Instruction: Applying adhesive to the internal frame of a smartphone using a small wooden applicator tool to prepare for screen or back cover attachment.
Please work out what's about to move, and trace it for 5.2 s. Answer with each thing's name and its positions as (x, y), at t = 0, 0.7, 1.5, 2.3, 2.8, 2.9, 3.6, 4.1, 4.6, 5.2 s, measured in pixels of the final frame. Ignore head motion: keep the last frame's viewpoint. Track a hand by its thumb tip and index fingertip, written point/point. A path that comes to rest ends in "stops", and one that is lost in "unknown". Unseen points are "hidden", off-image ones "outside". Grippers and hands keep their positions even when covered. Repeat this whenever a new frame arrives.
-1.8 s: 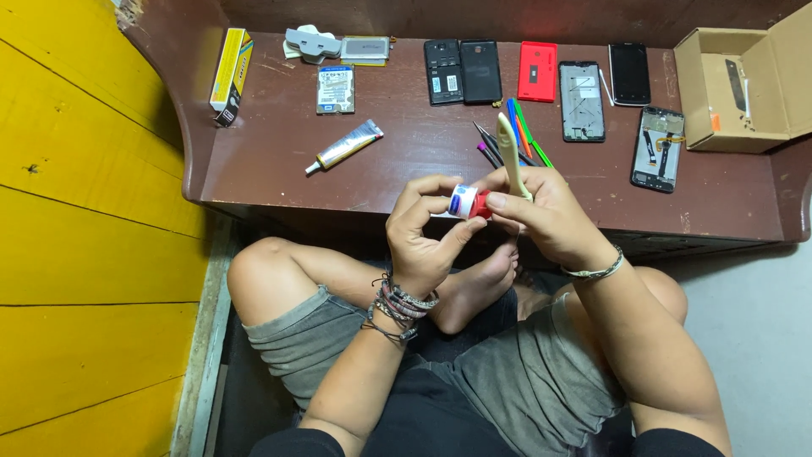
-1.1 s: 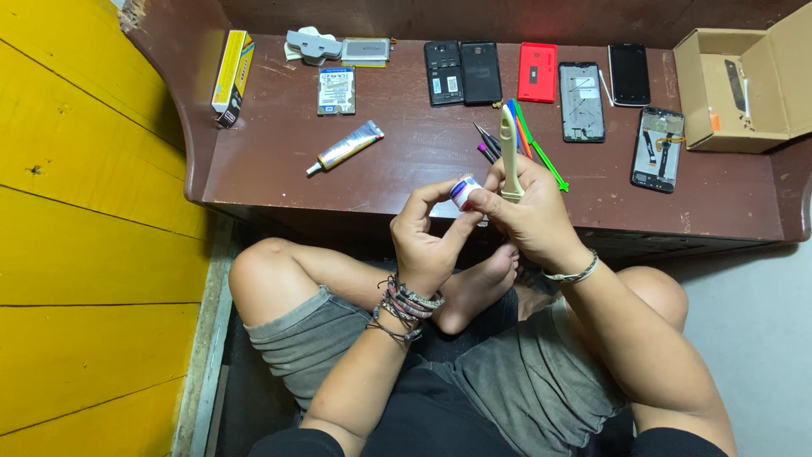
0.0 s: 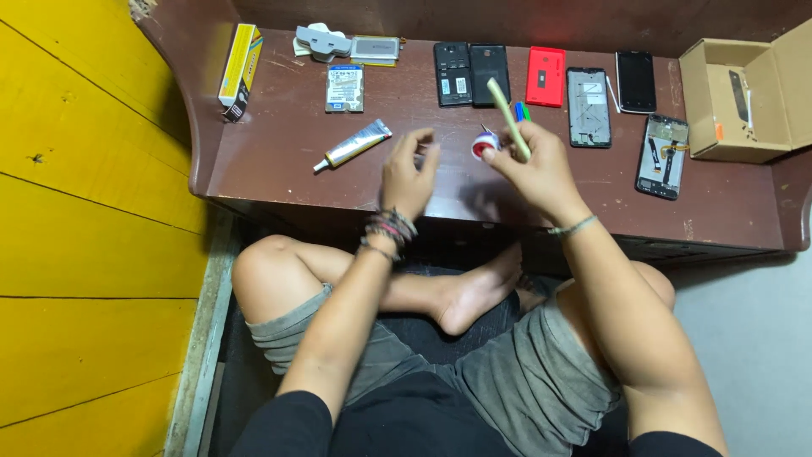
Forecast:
small red and white spool: (485, 147) (416, 55) hidden (433, 39) (427, 39) (432, 45) stops
pale green brush: (509, 118) (402, 34) (377, 38) (367, 48) (369, 44) (376, 38) (674, 79) (658, 78) (598, 120) (642, 101)
gray smartphone internal frame: (589, 108) (589, 108) (589, 108) (589, 108) (589, 108) (589, 108) (589, 108) (589, 108) (595, 104) (616, 88)
left hand: (437, 146)/(433, 132) (431, 149)/(419, 124) (424, 145)/(412, 124) (425, 148)/(412, 125) (422, 145)/(409, 123) (423, 144)/(411, 122) (491, 142)/(483, 115) (505, 153)/(495, 130) (498, 152)/(490, 132) (471, 150)/(466, 138)
right hand: (488, 155)/(498, 144) (417, 47)/(427, 40) (405, 46)/(403, 37) (384, 61)/(390, 40) (385, 59)/(395, 42) (390, 53)/(399, 35) (671, 100)/(672, 103) (652, 97)/(662, 96) (579, 143)/(625, 121) (601, 120)/(636, 114)

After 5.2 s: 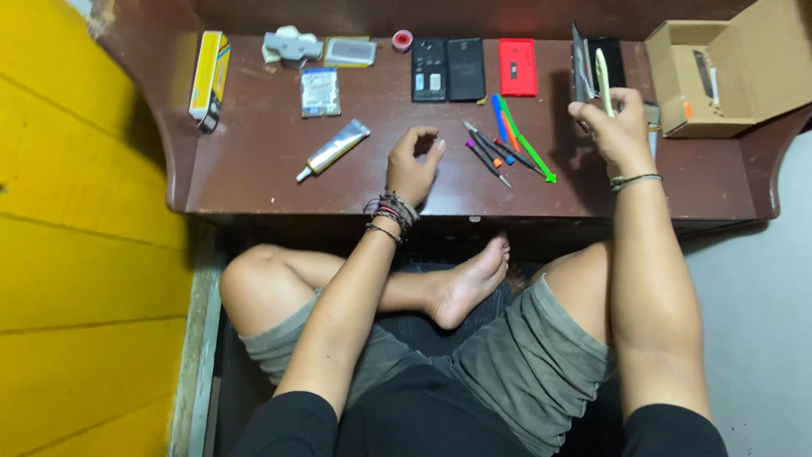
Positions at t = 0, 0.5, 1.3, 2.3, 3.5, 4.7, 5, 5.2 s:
pale green brush: (604, 84) (400, 173) (428, 123) (416, 134) stops
gray smartphone internal frame: (581, 71) (387, 146) (370, 156) (384, 157) stops
black screwdriver with red cap: (519, 157) (519, 157) (519, 157) (519, 157) (554, 101) (507, 137) (438, 189) (426, 203)
left hand: (443, 144)/(437, 133) (334, 136)/(374, 118) (328, 141)/(366, 131) (351, 133)/(397, 135) (358, 137)/(397, 128) (349, 137)/(390, 136) (345, 141)/(384, 137) (341, 138)/(384, 134)
right hand: (567, 105)/(601, 96) (403, 193)/(421, 155) (434, 153)/(434, 135) (559, 153)/(559, 140) (557, 120)/(550, 98) (474, 153)/(479, 140) (416, 188)/(411, 181) (406, 197)/(401, 188)

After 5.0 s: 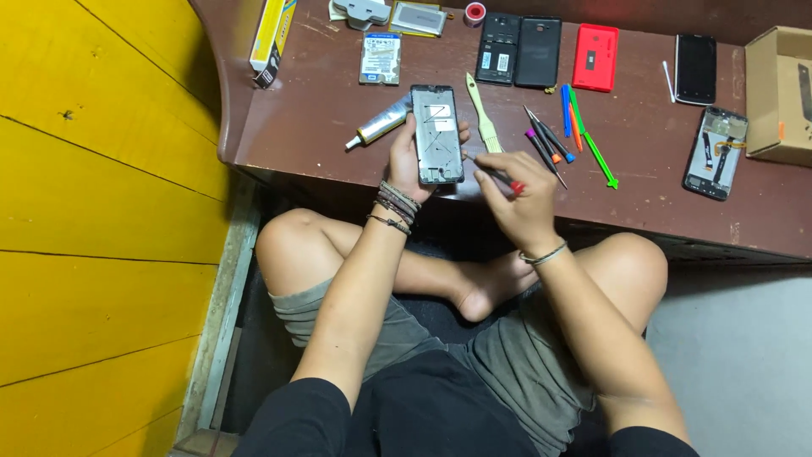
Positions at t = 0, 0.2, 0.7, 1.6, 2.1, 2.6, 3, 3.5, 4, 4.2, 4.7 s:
gray smartphone internal frame: (436, 135) (436, 132) (437, 130) (439, 136) (446, 140) (451, 141) (452, 142) (451, 141) (455, 150) (456, 152) (456, 161)
black screwdriver with red cap: (499, 175) (481, 188) (470, 197) (510, 185) (486, 189) (483, 191) (484, 191) (495, 180) (500, 179) (494, 164) (488, 159)
left hand: (406, 111)/(446, 113) (403, 107)/(446, 110) (403, 108)/(449, 108) (409, 111)/(450, 111) (418, 117)/(460, 114) (429, 121)/(464, 113) (431, 121)/(465, 113) (425, 111)/(463, 116) (436, 117)/(467, 126) (440, 123)/(463, 127) (445, 129)/(467, 133)
right hand: (478, 170)/(475, 162) (464, 179)/(461, 168) (459, 189)/(453, 175) (496, 171)/(489, 158) (473, 178)/(468, 158) (470, 176)/(467, 155) (470, 178)/(467, 157) (482, 173)/(479, 152) (486, 170)/(482, 152) (481, 158)/(478, 139) (475, 153)/(471, 134)

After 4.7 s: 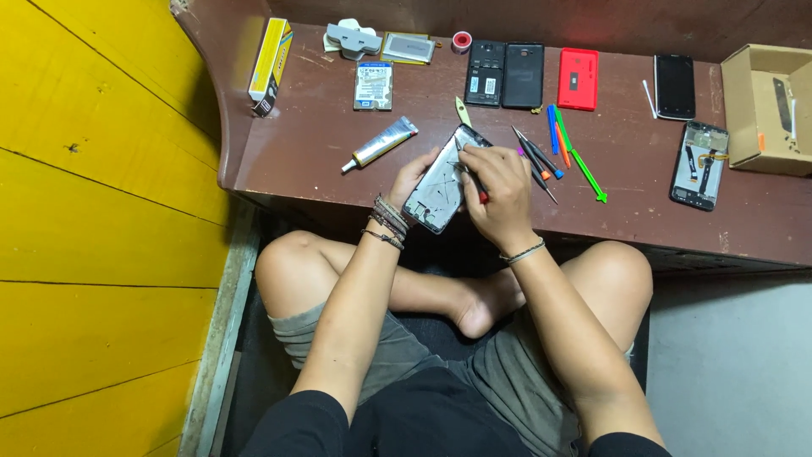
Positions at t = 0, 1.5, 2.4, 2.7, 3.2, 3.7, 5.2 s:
gray smartphone internal frame: (445, 180) (461, 175) (459, 192) (460, 198) (468, 178) (459, 182) (447, 171)
black screwdriver with red cap: (473, 179) (459, 241) (470, 245) (474, 246) (500, 185) (485, 205) (433, 181)
left hand: (433, 150)/(455, 153) (425, 156)/(477, 158) (410, 172)/(475, 166) (414, 177)/(472, 160) (466, 164)/(430, 133) (462, 226)/(422, 139) (444, 224)/(414, 137)
right hand: (461, 173)/(457, 155) (435, 212)/(430, 189) (437, 230)/(427, 210) (453, 220)/(445, 188) (486, 188)/(485, 171) (475, 184)/(490, 148) (436, 186)/(428, 176)

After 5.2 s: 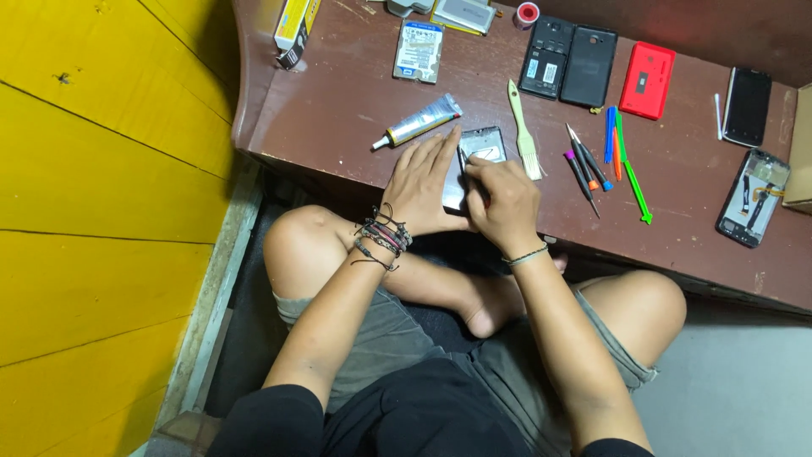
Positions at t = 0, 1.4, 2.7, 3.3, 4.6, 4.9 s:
black screwdriver with red cap: (471, 176) (472, 173) (472, 173) (471, 172) (486, 183) (503, 174)
right hand: (473, 183)/(467, 171) (472, 177)/(466, 166) (473, 181)/(467, 170) (474, 175)/(466, 165) (480, 182)/(475, 167) (495, 168)/(492, 154)

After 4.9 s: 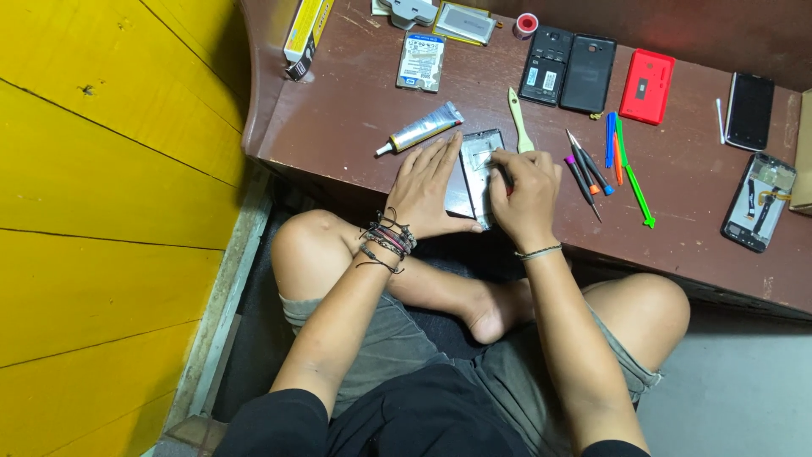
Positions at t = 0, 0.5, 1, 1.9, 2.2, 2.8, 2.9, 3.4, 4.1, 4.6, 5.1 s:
black screwdriver with red cap: (504, 178) (501, 176) (492, 171) (479, 173) (476, 173) (519, 240) (508, 244) (493, 241) stops
left hand: (484, 230)/(459, 131) (484, 227)/(461, 132) (483, 227)/(460, 131) (475, 224)/(461, 130) (474, 223)/(462, 131) (485, 225)/(467, 142) (484, 221)/(465, 146) (478, 217)/(473, 154) (479, 215)/(474, 160) stops
right hand: (496, 172)/(492, 159) (494, 168)/(491, 156) (482, 167)/(481, 153) (476, 172)/(474, 158) (473, 173)/(469, 157) (506, 228)/(502, 215) (494, 234)/(490, 221) (481, 231)/(479, 218) (485, 229)/(481, 220) stops

